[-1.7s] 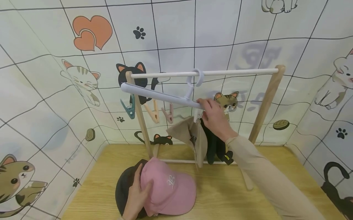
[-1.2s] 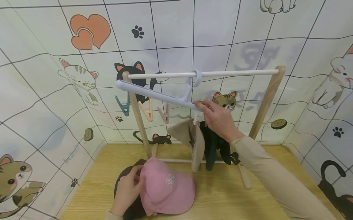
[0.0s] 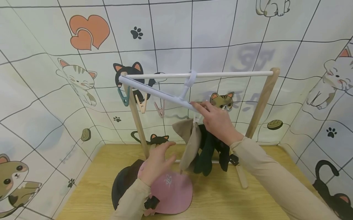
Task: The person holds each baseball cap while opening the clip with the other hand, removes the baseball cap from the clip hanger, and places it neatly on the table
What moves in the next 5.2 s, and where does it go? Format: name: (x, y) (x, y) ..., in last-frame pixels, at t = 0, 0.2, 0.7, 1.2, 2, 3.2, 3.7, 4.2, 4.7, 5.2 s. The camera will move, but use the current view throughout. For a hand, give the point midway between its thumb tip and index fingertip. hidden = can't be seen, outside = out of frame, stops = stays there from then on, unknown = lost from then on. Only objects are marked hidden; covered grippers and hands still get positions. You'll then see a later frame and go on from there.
lavender clip hanger: (179, 101) (178, 101) (171, 101) (171, 102) (173, 104) (177, 106) (179, 106) (181, 106) stops
beige baseball cap: (189, 139) (189, 139) (186, 138) (183, 137) (185, 143) (185, 148) (186, 150) (187, 158) (186, 170) (184, 173)
left hand: (178, 149) (188, 144) (193, 138) (188, 141) (190, 146) (192, 148) (193, 148) (193, 150) (186, 159) (183, 164)
right hand: (201, 110) (199, 109) (193, 110) (193, 112) (196, 122) (194, 116) (194, 116) (192, 116) stops

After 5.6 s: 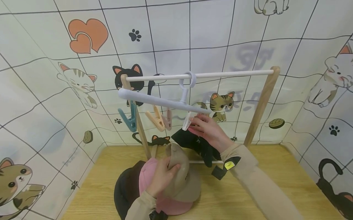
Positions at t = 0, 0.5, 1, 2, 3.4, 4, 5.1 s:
lavender clip hanger: (182, 106) (178, 104) stops
beige baseball cap: (182, 175) (178, 179) (175, 184) (174, 186) (162, 170) stops
dark green baseball cap: (196, 142) (196, 142) (196, 142) (196, 142) (209, 145) (209, 151) (212, 159)
left hand: (182, 166) (177, 168) (170, 170) (163, 172) (209, 142) (209, 137) (212, 140)
right hand: (194, 118) (208, 113) (207, 116) (218, 112) (221, 109) (221, 109) (215, 117)

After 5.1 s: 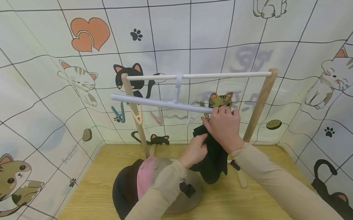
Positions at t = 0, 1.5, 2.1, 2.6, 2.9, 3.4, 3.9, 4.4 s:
dark green baseball cap: (211, 158) (207, 160) (197, 168) (189, 171) (188, 172) (184, 174) (183, 179) (185, 183)
left hand: (210, 139) (210, 143) (198, 151) (187, 153) (183, 154) (177, 157) (173, 163) (171, 165)
right hand: (214, 117) (217, 110) (217, 109) (219, 110) (220, 111) (220, 112) (219, 115) (218, 117)

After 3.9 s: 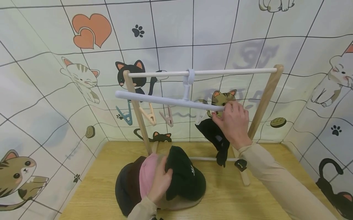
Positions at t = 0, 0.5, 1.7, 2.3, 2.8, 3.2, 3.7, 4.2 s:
lavender clip hanger: (185, 103) (185, 103) (179, 99) (177, 100) (171, 102) stops
dark green baseball cap: (185, 177) (187, 181) (174, 163) stops
black baseball cap: (217, 139) (217, 139) (217, 139) (217, 139) (210, 152) (211, 163) (213, 167) (214, 170)
left hand: (175, 161) (173, 163) (192, 155) (212, 145) (220, 142) (219, 142) (222, 146) (224, 149)
right hand: (222, 113) (221, 114) (221, 118) (222, 118) (220, 117) (223, 116) (228, 124) (228, 126)

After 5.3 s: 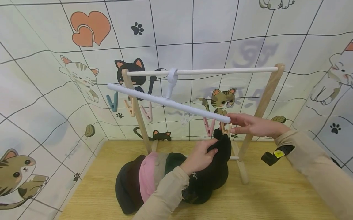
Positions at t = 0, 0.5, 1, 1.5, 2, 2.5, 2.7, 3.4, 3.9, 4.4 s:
black baseball cap: (216, 168) (216, 168) (216, 170) (217, 170) (215, 167) (211, 172) (207, 174) (200, 176) (197, 177) (196, 179)
left hand: (222, 148) (222, 148) (221, 150) (222, 149) (221, 147) (218, 151) (213, 152) (202, 157) (196, 157) (186, 166)
right hand: (228, 124) (226, 124) (224, 126) (229, 124) (228, 117) (228, 117) (230, 117) (234, 116) (234, 117) (242, 136)

